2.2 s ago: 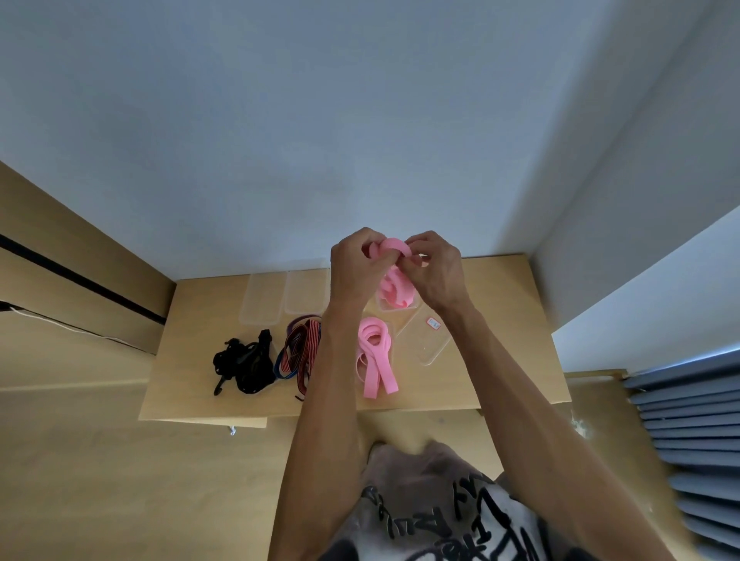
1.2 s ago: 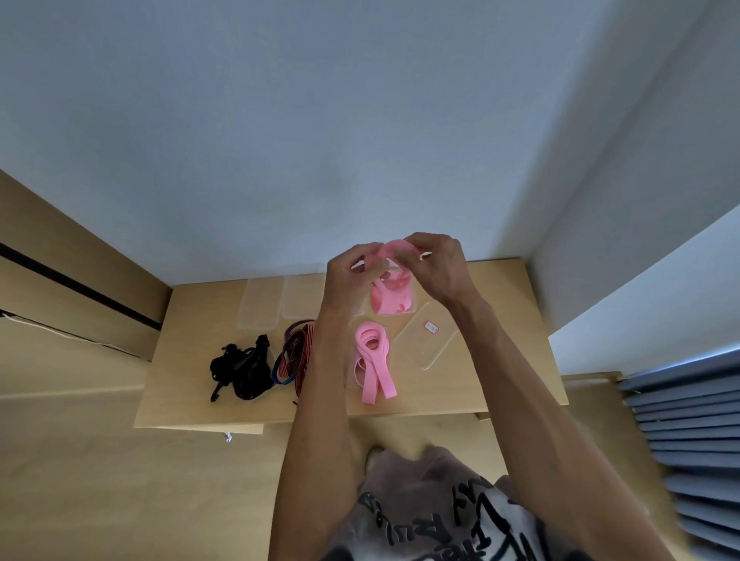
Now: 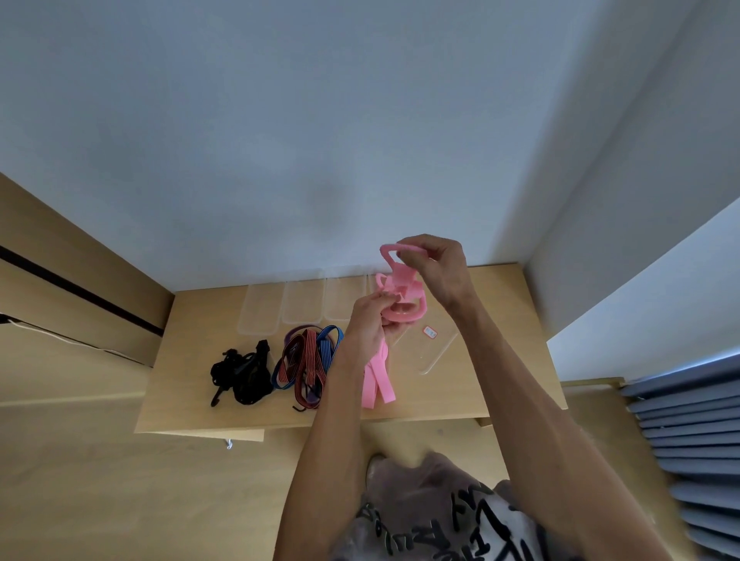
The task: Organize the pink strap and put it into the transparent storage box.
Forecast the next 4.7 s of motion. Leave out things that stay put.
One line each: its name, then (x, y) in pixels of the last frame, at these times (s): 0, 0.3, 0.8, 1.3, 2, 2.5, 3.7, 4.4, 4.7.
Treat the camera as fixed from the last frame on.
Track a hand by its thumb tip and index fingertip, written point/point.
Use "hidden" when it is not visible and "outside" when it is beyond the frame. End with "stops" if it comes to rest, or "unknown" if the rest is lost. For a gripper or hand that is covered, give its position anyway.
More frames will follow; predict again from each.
pink figure-eight strap: (402, 281) (386, 282) (393, 271) (395, 273) (396, 282) (398, 276) (400, 272) (411, 280) (415, 289)
left hand: (398, 298)/(404, 299) (387, 292)/(396, 283) (384, 279)/(396, 276) (380, 281)/(387, 289) (387, 274)/(388, 274) (395, 275)/(392, 264) (401, 297)/(384, 288) (413, 301)/(399, 288) (414, 304)/(404, 300)
right hand: (409, 256)/(397, 249) (396, 289)/(387, 278) (397, 280)/(408, 263) (399, 285)/(428, 252) (400, 292)/(407, 278) (402, 289)/(397, 278) (404, 297)/(409, 280) (426, 293)/(428, 283) (427, 277)/(424, 287)

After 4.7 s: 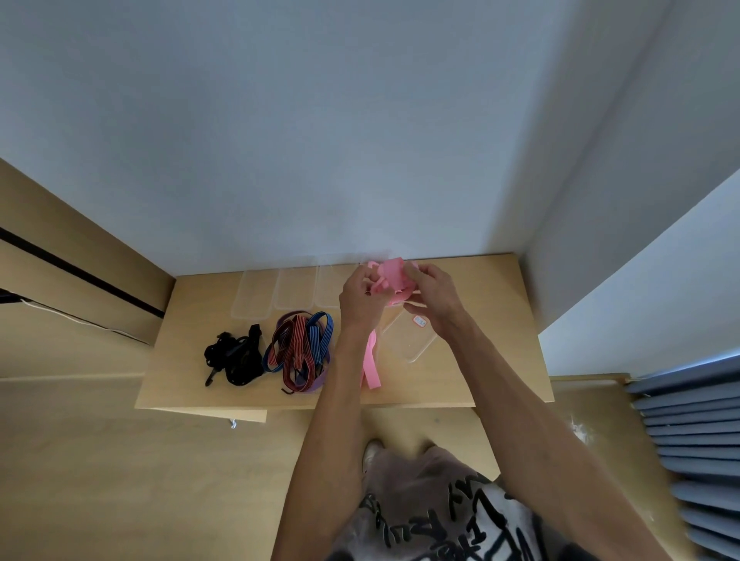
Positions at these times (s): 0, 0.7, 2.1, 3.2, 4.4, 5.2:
pink figure-eight strap: (392, 276) (375, 278) (377, 265) (377, 263) (375, 257) (378, 270)
left hand: (391, 291)/(381, 286) (366, 278)/(355, 278) (377, 273)/(374, 269) (368, 267)/(370, 266) (371, 254)/(374, 256) (366, 271)/(369, 276)
right hand: (404, 265)/(403, 274) (386, 285)/(382, 278) (381, 278)/(389, 265) (385, 273)/(387, 268) (388, 248)/(388, 248) (394, 273)/(392, 269)

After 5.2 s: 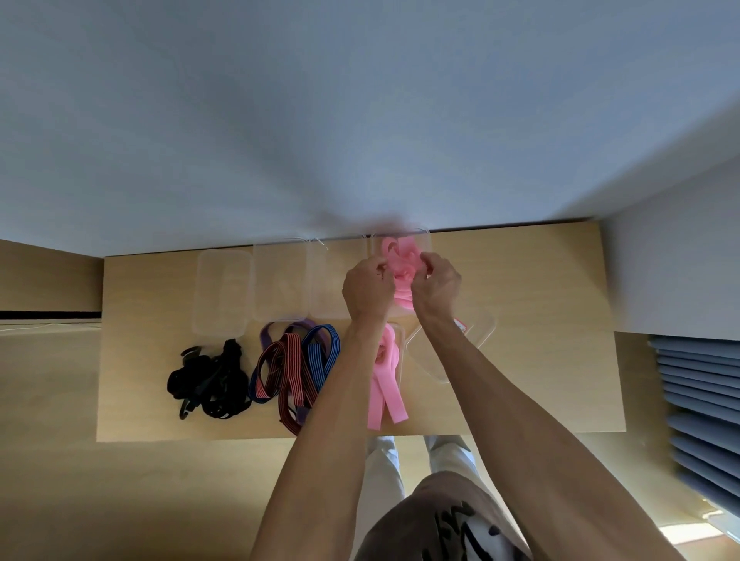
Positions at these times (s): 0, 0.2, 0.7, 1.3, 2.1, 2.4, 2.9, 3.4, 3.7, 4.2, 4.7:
pink figure-eight strap: (401, 267) (404, 265) (398, 261) (393, 264) (420, 281) stops
transparent lid with label: (461, 339) (461, 339) (461, 339) (461, 339) (457, 341) (474, 346) (484, 336) (435, 284) (412, 291) (405, 289) (451, 301)
transparent storage box: (401, 274) (401, 274) (401, 274) (401, 274) (401, 274) (401, 274) (401, 274) (401, 274) (401, 274) (391, 273) (436, 283)
left hand: (382, 267)/(388, 272) (383, 271)/(385, 259) (393, 273)/(387, 251) (390, 287)/(389, 256) (428, 340)/(438, 331) (440, 346)/(446, 332) (449, 331)/(452, 332) (394, 287)/(399, 281) (376, 295)/(375, 287) (371, 291)/(369, 277) (412, 289)/(410, 290)
right hand: (426, 271)/(422, 261) (428, 285)/(421, 266) (409, 281)/(414, 256) (416, 286)/(413, 255) (472, 338)/(490, 329) (483, 344)/(510, 342) (508, 356)/(506, 344) (473, 280)/(473, 268) (439, 294)/(444, 281) (422, 297)/(430, 287) (477, 310)/(479, 298)

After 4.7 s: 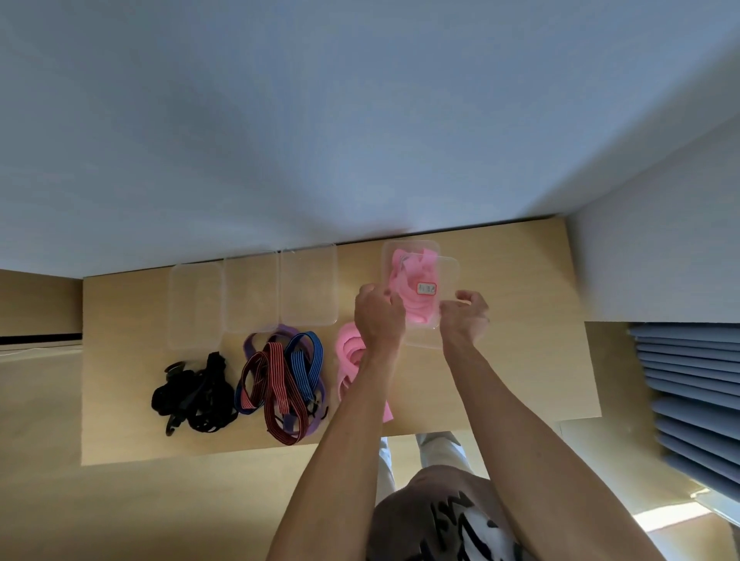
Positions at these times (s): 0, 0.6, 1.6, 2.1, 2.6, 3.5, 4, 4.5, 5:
transparent lid with label: (427, 300) (412, 283) stops
left hand: (388, 291)/(387, 292) (373, 285)/(381, 289) (399, 275)/(399, 260) (407, 281)/(409, 256) (387, 295)/(388, 281) (384, 315)/(378, 308) (369, 263)/(381, 268) (379, 246)/(384, 247) (384, 287)/(381, 285)
right hand: (452, 307)/(453, 296) (448, 284)/(437, 284) (449, 284)/(441, 271) (446, 276)/(440, 245) (448, 291)/(439, 278) (448, 327)/(444, 312) (444, 271)/(435, 263) (446, 253)/(436, 252) (448, 284)/(447, 276)

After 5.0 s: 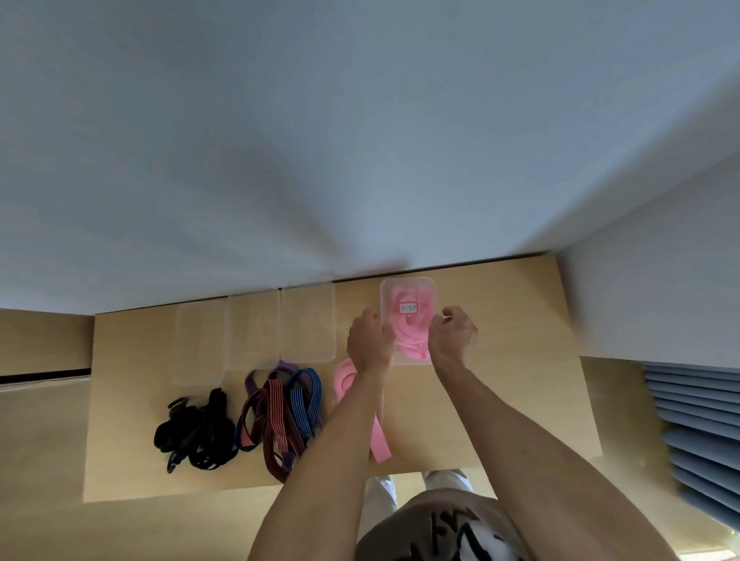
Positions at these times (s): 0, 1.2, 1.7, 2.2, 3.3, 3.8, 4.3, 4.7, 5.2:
pink figure-eight strap: (410, 319) (410, 319) (454, 303) (474, 292) stops
transparent lid with label: (409, 319) (425, 314) (449, 304) (470, 295) (477, 294) stops
transparent storage box: (409, 323) (425, 318) (449, 307) (470, 299) (478, 298) stops
transparent storage box: (309, 324) (309, 324) (309, 324) (309, 324) (315, 320) (366, 313) (379, 308) stops
transparent storage box: (253, 330) (253, 330) (253, 330) (253, 330) (253, 330) (294, 321) stops
left hand: (381, 325)/(378, 323) (394, 346)/(398, 338) (425, 326)/(431, 312) (431, 316)/(431, 306) (298, 342)/(292, 323) (328, 327)/(337, 317) (335, 342)/(335, 327) (347, 385)/(345, 380) (341, 381)/(345, 369)
right hand: (443, 322)/(442, 314) (462, 356)/(458, 339) (468, 337)/(470, 299) (474, 326)/(487, 293) (350, 341)/(347, 328) (401, 339)/(396, 321) (405, 355)/(405, 328) (376, 406)/(376, 398) (366, 399)/(376, 383)

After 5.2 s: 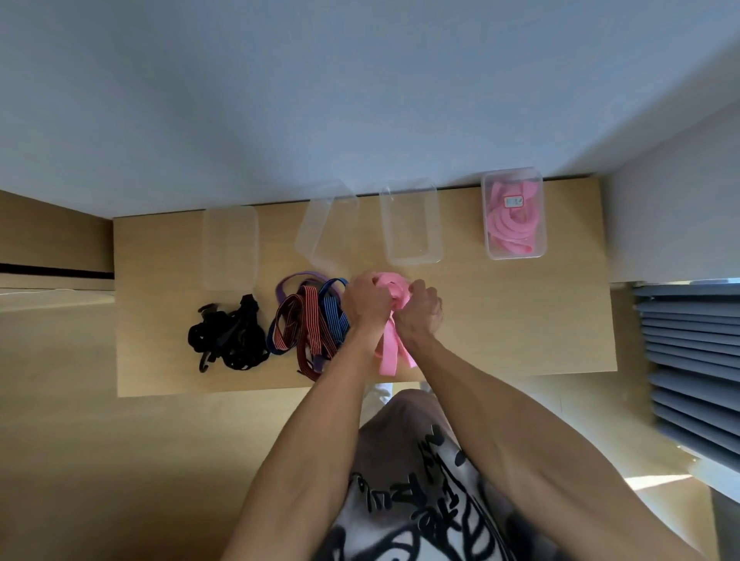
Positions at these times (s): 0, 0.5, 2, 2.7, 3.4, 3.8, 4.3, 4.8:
pink figure-eight strap: (392, 312) (399, 299) (390, 234) (419, 258) (530, 339) (497, 358) (411, 325) (390, 308)
left hand: (378, 289)/(381, 280) (398, 237)/(399, 256) (388, 235)/(397, 204) (403, 220)/(418, 198) (498, 262)/(500, 259) (450, 278)/(454, 283) (368, 262)/(381, 258) (324, 219)/(343, 207)
right hand: (401, 308)/(410, 295) (398, 267)/(402, 268) (409, 183)/(395, 187) (433, 178)/(412, 186) (527, 266)/(533, 250) (510, 293)/(524, 295) (444, 305)/(441, 304) (435, 323)/(411, 311)

